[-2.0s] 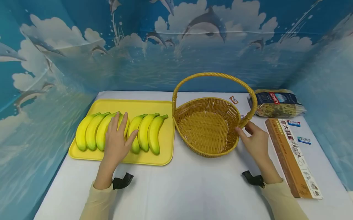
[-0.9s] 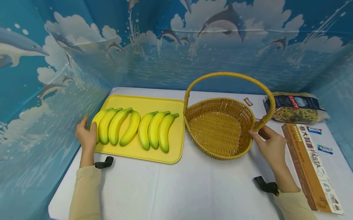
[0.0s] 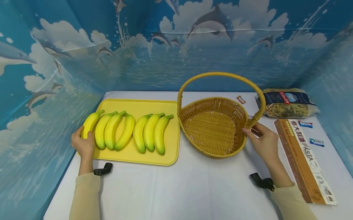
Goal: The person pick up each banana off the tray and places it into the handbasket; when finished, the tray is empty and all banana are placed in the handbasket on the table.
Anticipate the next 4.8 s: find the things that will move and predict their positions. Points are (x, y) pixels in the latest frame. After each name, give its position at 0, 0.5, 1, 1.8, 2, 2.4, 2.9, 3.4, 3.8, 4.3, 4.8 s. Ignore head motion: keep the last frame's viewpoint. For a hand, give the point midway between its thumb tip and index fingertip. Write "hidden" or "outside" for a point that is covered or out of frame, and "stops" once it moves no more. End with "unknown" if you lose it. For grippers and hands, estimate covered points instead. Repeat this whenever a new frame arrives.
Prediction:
yellow banana: (90, 123) (116, 112) (200, 116) (207, 110) (205, 111) (204, 117) (201, 120) stops
left hand: (91, 128) (119, 118) (193, 121) (208, 109) (206, 109) (205, 110) (203, 119) (113, 110) (97, 118) (104, 127) (101, 125)

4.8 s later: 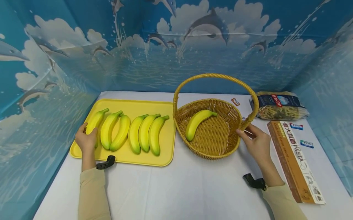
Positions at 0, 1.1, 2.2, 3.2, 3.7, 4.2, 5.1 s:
yellow banana: (93, 123) (203, 113) (209, 121) (205, 126) stops
yellow banana: (106, 129) (106, 129) (106, 129) (106, 129) (106, 129) (106, 129) (108, 116)
left hand: (95, 125) (205, 114) (213, 121) (210, 123) (117, 108) (109, 117) (112, 114)

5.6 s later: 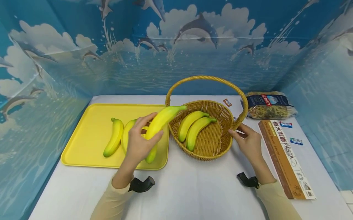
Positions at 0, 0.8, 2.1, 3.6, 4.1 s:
yellow banana: (158, 122) (210, 123) (207, 134) stops
left hand: (165, 121) (214, 123) (212, 128) (120, 132) (119, 131)

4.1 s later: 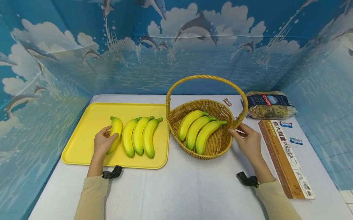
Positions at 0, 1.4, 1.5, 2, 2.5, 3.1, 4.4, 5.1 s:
yellow banana: (116, 133) (218, 129) (218, 130) (219, 136) (216, 141) stops
yellow banana: (127, 136) (127, 136) (127, 136) (127, 136) (127, 136) (127, 136) (126, 130) (155, 122)
left hand: (119, 129) (220, 131) (221, 132) (223, 136) (198, 134) (125, 117) (131, 127) (163, 119)

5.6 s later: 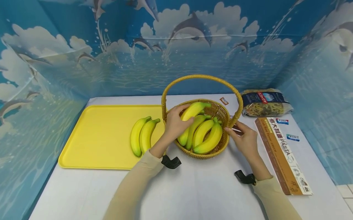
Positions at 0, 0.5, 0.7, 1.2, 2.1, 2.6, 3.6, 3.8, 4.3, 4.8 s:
yellow banana: (189, 116) (194, 121) (196, 122) (195, 127) stops
yellow banana: (135, 135) (135, 135) (135, 135) (135, 135) (135, 135) (136, 132) (132, 125) (141, 125) (175, 118) (187, 114)
left hand: (197, 112) (203, 117) (204, 118) (206, 119) (129, 119) (140, 126) (138, 121) (148, 121) (183, 113) (194, 111)

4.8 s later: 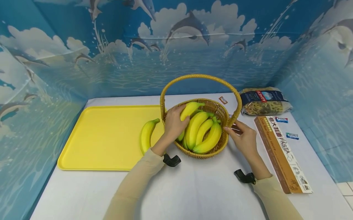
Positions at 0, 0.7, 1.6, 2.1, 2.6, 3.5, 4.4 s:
yellow banana: (145, 136) (145, 136) (145, 136) (145, 136) (145, 136) (137, 129) (184, 114)
left hand: (193, 110) (198, 114) (190, 122) (134, 119) (147, 127) (143, 127) (190, 111)

